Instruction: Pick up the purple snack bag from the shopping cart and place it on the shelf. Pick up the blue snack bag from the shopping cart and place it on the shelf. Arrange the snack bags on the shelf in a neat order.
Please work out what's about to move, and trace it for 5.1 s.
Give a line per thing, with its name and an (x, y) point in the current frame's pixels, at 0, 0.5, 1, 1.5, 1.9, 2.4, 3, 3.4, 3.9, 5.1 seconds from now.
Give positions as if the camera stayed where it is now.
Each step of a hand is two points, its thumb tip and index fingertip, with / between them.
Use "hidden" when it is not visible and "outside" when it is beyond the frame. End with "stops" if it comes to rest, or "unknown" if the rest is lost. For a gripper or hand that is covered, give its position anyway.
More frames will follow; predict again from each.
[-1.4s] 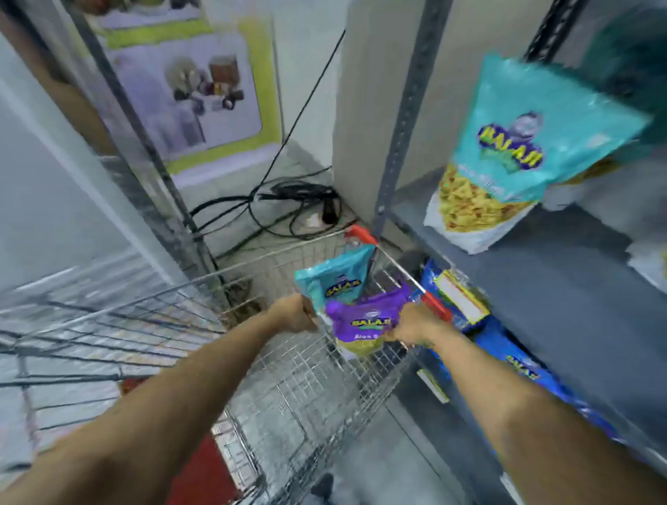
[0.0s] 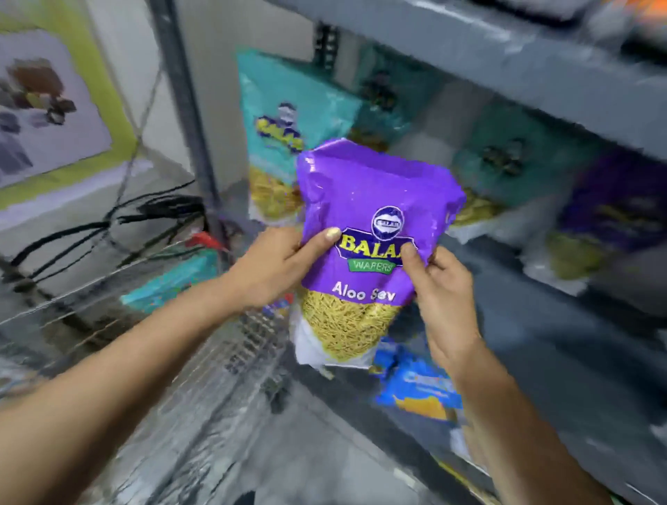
purple Balaji Aloo Sev bag: (365, 255) outside (649, 320) stops
teal Balaji Khatta Mitha bag: (175, 283) (175, 283) (175, 283) (175, 283) (183, 295) (156, 315) (294, 233) (436, 206) (444, 214) (442, 220)
left hand: (334, 232)/(315, 262) (626, 298)/(589, 316) (474, 272)/(465, 286) (169, 359)/(154, 377) (171, 304)/(171, 302) (136, 280)/(145, 281) (271, 195)/(284, 195) (413, 172)/(413, 179) (306, 224)/(285, 226) (299, 230)/(250, 190)
right hand: (401, 248)/(396, 246) outside (528, 296)/(578, 277) (215, 314)/(225, 318) (198, 288)/(202, 281) (185, 264)/(196, 281) (356, 193)/(363, 233) (491, 197)/(504, 242) (401, 269)/(432, 245) (391, 279)/(428, 256)

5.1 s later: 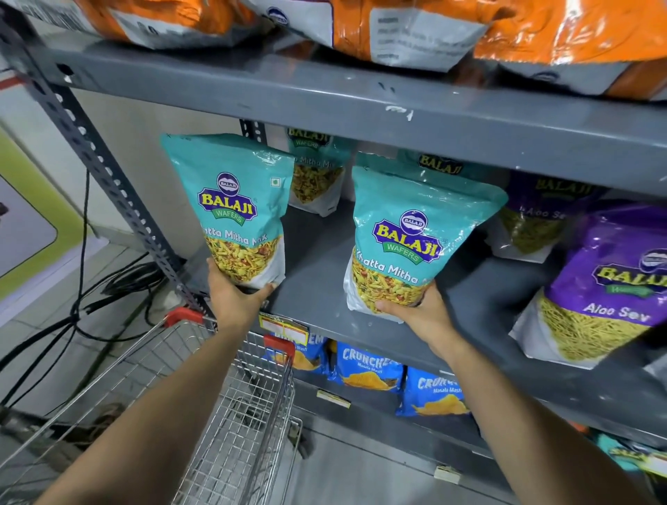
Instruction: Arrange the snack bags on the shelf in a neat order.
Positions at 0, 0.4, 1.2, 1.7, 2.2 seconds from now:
purple Balaji Aloo Sev bag: (610, 288) (610, 288) outside (657, 297) (657, 300)
teal Balaji Khatta Mitha bag: (233, 210) (436, 282) stops
purple Balaji Aloo Sev bag: (659, 369) (659, 369) outside outside outside
left hand: (276, 282)/(217, 257) (279, 300)/(263, 294) (590, 362)/(543, 304) (564, 363)/(523, 307) (561, 367)/(523, 311)
right hand: (377, 306)/(405, 271) (417, 320)/(450, 284) outside outside outside

